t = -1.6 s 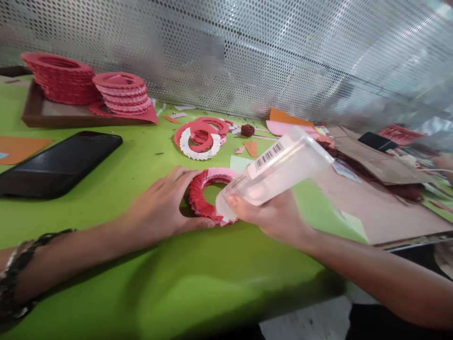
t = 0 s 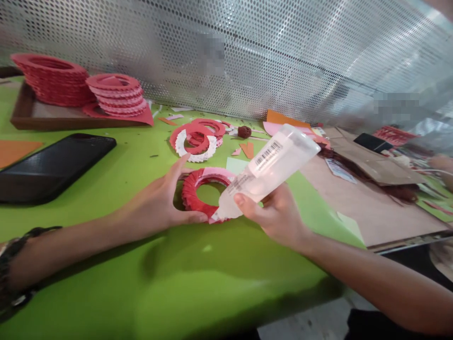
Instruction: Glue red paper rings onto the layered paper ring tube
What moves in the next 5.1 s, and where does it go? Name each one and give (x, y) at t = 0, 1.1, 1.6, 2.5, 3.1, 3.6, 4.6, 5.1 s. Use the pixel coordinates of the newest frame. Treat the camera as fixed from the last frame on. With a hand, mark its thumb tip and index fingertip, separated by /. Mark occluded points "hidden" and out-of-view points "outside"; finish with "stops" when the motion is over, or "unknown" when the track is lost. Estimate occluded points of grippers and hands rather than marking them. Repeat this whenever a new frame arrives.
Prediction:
clear glue bottle: (269, 170) (278, 162) (299, 131) (283, 166) (288, 142) (270, 170) (288, 152) (302, 147)
layered paper ring tube: (210, 195) (211, 196) (214, 196) (211, 198) (209, 197) (210, 197) (205, 204) (205, 206)
left hand: (216, 211)/(190, 157) (211, 216)/(192, 164) (195, 204)/(195, 159) (210, 219)/(199, 156) (197, 202)/(205, 155) (218, 227)/(199, 159) (195, 238)/(190, 165) (198, 229)/(200, 166)
right hand: (230, 197)/(235, 200) (246, 187)/(249, 190) (266, 149)/(266, 155) (246, 194)/(253, 195) (268, 160)/(267, 155) (230, 199)/(237, 204) (262, 167)/(264, 170) (268, 172)/(271, 169)

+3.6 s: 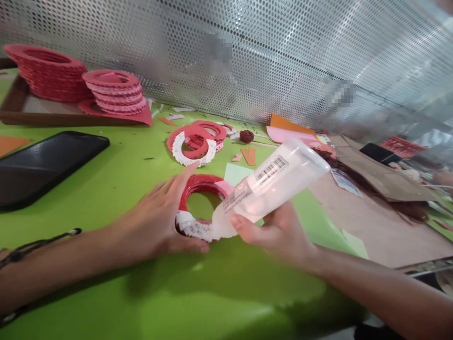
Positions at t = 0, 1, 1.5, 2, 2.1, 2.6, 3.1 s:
clear glue bottle: (271, 186) (293, 167) (311, 165) (286, 182) (278, 185) (277, 179) (290, 150)
layered paper ring tube: (205, 207) (199, 214) (199, 216) (197, 214) (197, 214) (198, 216) (200, 216)
left hand: (210, 242)/(196, 164) (185, 253)/(186, 170) (189, 243)/(196, 172) (193, 251)/(196, 172) (194, 249)/(197, 173) (193, 245)/(200, 180) (189, 244)/(199, 176)
right hand: (224, 216)/(232, 223) (263, 182)/(264, 184) (269, 190)/(273, 185) (233, 219)/(248, 209) (228, 224)/(242, 215) (238, 210)/(245, 212) (249, 179)/(259, 171)

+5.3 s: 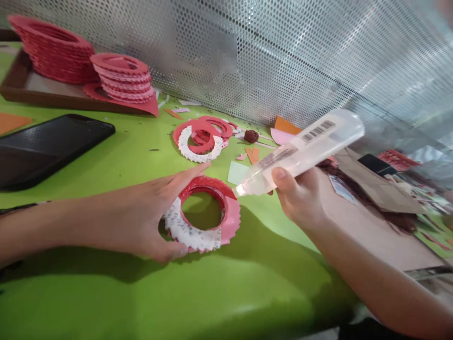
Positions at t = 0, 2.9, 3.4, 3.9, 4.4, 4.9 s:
red and white paper ring: (198, 141) (200, 144) (212, 142) (208, 176) (212, 188) (207, 193)
right hand: (269, 169)/(269, 169) (220, 158)/(209, 153) (232, 138)/(225, 142) (237, 177)/(233, 156) (236, 185)/(231, 161) (228, 192)/(224, 168)

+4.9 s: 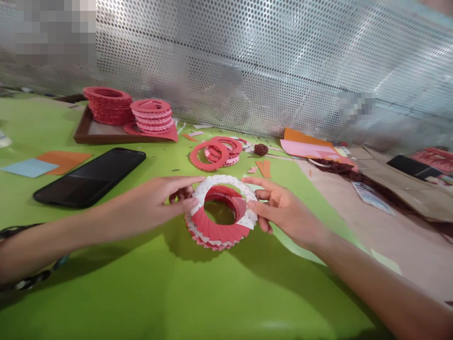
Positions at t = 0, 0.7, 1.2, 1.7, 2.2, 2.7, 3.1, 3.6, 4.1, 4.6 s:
red and white paper ring: (222, 207) (219, 212) (217, 214) (217, 214) (216, 214) (215, 214) (215, 215) (216, 214) (215, 215) (216, 210)
left hand: (203, 199)/(208, 183) (203, 199)/(207, 185) (208, 200)/(215, 191) (204, 201)/(208, 186) (206, 202)/(206, 198) (202, 200)/(206, 195) (201, 201)/(208, 194) (198, 202)/(203, 190) (198, 205)/(215, 191) (205, 211)/(215, 193)
right hand: (241, 204)/(236, 182) (238, 208)/(232, 189) (235, 209)/(231, 189) (236, 210)/(232, 191) (236, 210)/(231, 191) (235, 209)/(230, 191) (235, 210)/(231, 192) (234, 212)/(230, 192) (236, 213)/(230, 195) (238, 204)/(228, 196)

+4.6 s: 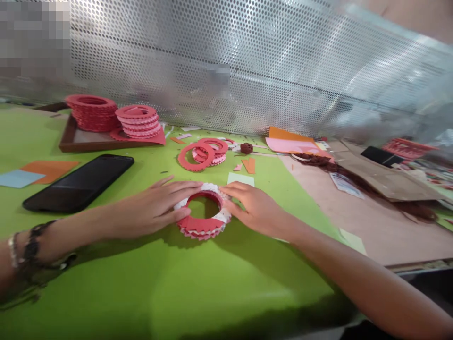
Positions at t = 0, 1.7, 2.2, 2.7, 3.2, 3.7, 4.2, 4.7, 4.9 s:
layered paper ring tube: (202, 213) (203, 207) (207, 182) (204, 187) (209, 192) (205, 213) stops
red and white paper ring: (202, 206) (203, 201) (207, 188) (204, 189) (209, 189) (205, 205) stops
right hand: (222, 198)/(215, 193) (216, 189)/(216, 197) (223, 188)/(220, 178) (215, 198)/(221, 186) (224, 179)/(221, 187) (220, 190)/(219, 185) (199, 216)/(198, 187) (192, 201)/(194, 180) (152, 210)/(174, 178)

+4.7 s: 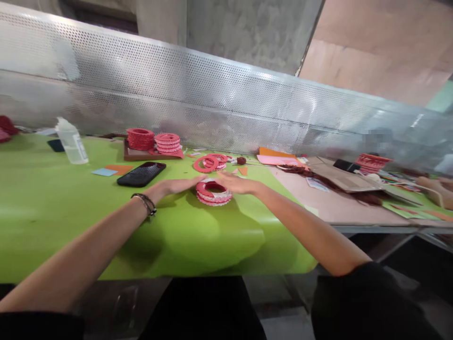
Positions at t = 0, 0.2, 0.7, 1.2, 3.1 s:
layered paper ring tube: (213, 193) (213, 193) (211, 194) (214, 191) (205, 169)
red and white paper ring: (213, 187) (213, 188) (211, 189) (214, 186) (205, 170)
left hand: (209, 173)/(212, 174) (189, 148)/(203, 152) (196, 154)/(204, 157) (206, 202)/(214, 166) (196, 152)/(195, 155)
right hand: (207, 179)/(207, 173) (185, 182)/(194, 172) (186, 186)/(192, 176) (223, 175)/(221, 175) unknown

